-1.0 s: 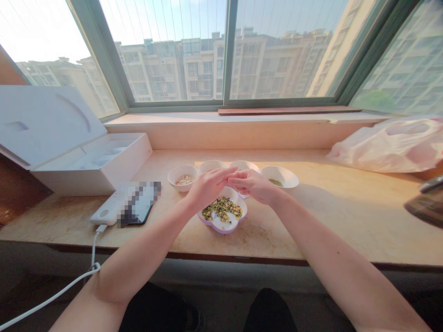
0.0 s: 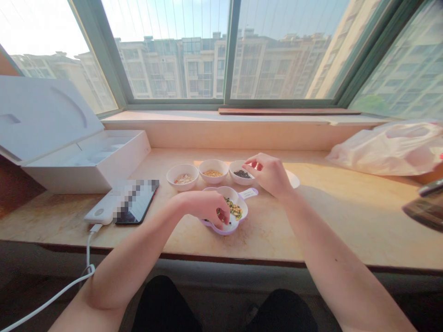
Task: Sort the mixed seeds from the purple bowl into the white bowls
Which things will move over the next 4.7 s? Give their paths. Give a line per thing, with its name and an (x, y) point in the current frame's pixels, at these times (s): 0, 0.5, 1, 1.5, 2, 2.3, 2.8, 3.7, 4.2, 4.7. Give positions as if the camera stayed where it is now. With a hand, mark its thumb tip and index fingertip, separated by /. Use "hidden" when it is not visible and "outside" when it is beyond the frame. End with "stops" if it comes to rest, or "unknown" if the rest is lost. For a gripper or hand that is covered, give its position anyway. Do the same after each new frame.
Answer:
mixed seeds: (230, 208) (234, 210) (218, 207) (218, 207) (218, 207) (213, 207) (217, 213) (226, 209) stops
left hand: (221, 228)/(225, 228) (223, 223)/(218, 225) (217, 175)/(216, 178) (212, 166)/(212, 169) (219, 177)/(210, 180) (217, 182)/(211, 185) (216, 182)/(211, 185) (216, 207)/(225, 208) (217, 202)/(223, 210) (217, 198)/(230, 204)
right hand: (244, 166)/(244, 168) (276, 183)/(275, 184) (250, 166)/(250, 167) (233, 176)/(231, 178) (207, 219)/(206, 209) (207, 210)/(211, 210) (215, 205)/(213, 208) (227, 172)/(221, 167) (228, 172)/(224, 174) (237, 173)/(234, 175)

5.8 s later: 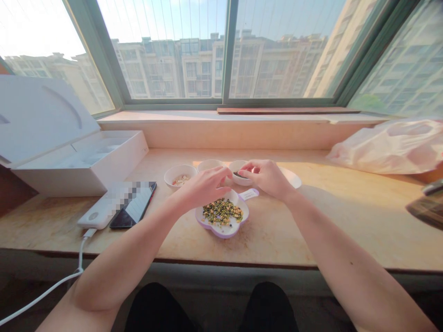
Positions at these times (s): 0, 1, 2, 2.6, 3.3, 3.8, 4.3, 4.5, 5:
left hand: (227, 190)/(230, 184) (217, 203)/(232, 209) (221, 194)/(241, 192) (229, 185)/(242, 181) (219, 227)/(227, 212) (211, 201)/(221, 210) (213, 199)/(225, 206) (212, 198)/(223, 206) (219, 187)/(236, 186)
right hand: (238, 172)/(241, 176) (272, 176)/(274, 179) (257, 166)/(256, 169) (228, 186)/(232, 193) (248, 168)/(245, 169) (241, 171)/(239, 171) (232, 194)/(230, 194) (233, 192)/(229, 194) (231, 186)/(231, 191)

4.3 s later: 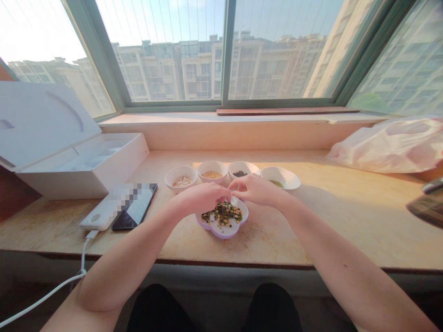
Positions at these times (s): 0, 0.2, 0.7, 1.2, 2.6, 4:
left hand: (213, 200)/(226, 207) (213, 199)/(223, 207) (219, 188)/(236, 187) (229, 189)/(242, 182) (219, 200)/(237, 202) (229, 179)/(238, 175)
right hand: (232, 195)/(230, 195) (233, 193)/(229, 194) (231, 186)/(231, 192) (227, 189)/(231, 196) (280, 172)/(274, 171) (230, 182)/(235, 191)

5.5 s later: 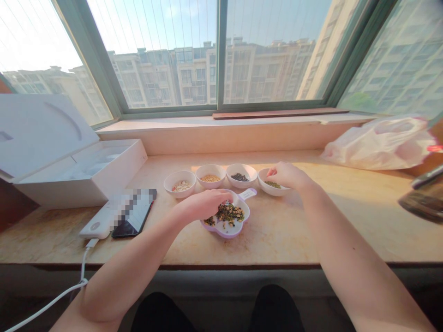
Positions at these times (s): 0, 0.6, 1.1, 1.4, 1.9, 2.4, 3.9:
mixed seeds: (226, 214) (226, 214) (221, 213) (221, 213) (221, 213) (209, 211) (227, 213)
left hand: (215, 205)/(231, 206) (219, 204)/(232, 208) (222, 198)/(229, 201) (213, 178)/(213, 182) (209, 173)/(211, 176) (212, 177)/(213, 183) (215, 209)/(224, 212)
right hand: (270, 181)/(271, 184) (266, 181)/(266, 181) (262, 172)/(263, 171) (246, 172)/(246, 174) (212, 220)/(207, 207) (208, 215)/(209, 214) (240, 167)/(245, 177)

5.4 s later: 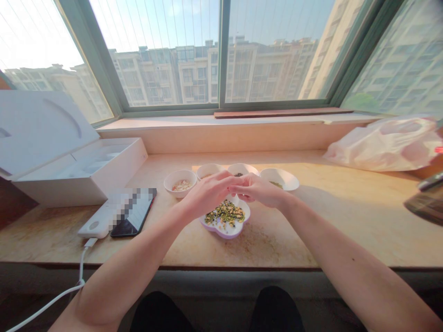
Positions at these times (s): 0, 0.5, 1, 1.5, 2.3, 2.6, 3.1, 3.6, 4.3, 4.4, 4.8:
left hand: (230, 189)/(241, 187) (222, 190)/(228, 188) (227, 221)/(228, 215) (219, 205)/(232, 211) (226, 190)/(244, 184) (228, 190)/(243, 185) (217, 186)/(231, 178) (217, 216)/(221, 215) (216, 203)/(231, 207) (218, 201)/(234, 203) (222, 193)/(244, 188)
right hand: (228, 190)/(234, 199) (232, 177)/(233, 179) (249, 165)/(247, 167) (269, 177)/(269, 176) (237, 182)/(234, 182) (227, 194)/(234, 199) (230, 180)/(232, 183) (234, 176)/(234, 178) (241, 170)/(240, 172) (250, 168)/(249, 170) (272, 177)/(270, 181)

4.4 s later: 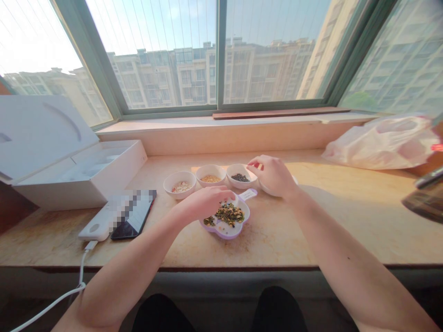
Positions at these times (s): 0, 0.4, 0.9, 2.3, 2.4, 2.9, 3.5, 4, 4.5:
left hand: (217, 202)/(233, 203) (222, 193)/(243, 188) (222, 188)/(241, 180) (224, 206)/(235, 212) (221, 204)/(239, 206) (224, 199)/(243, 199) (229, 193)/(241, 188) (213, 191)/(221, 191) unknown
right hand: (249, 168)/(248, 170) (271, 177)/(269, 181) (230, 184)/(231, 191) (238, 177)/(236, 176) (238, 176)/(235, 176) (237, 176)/(234, 176) (225, 194)/(233, 200) (225, 188)/(226, 191) (227, 185)/(224, 189)

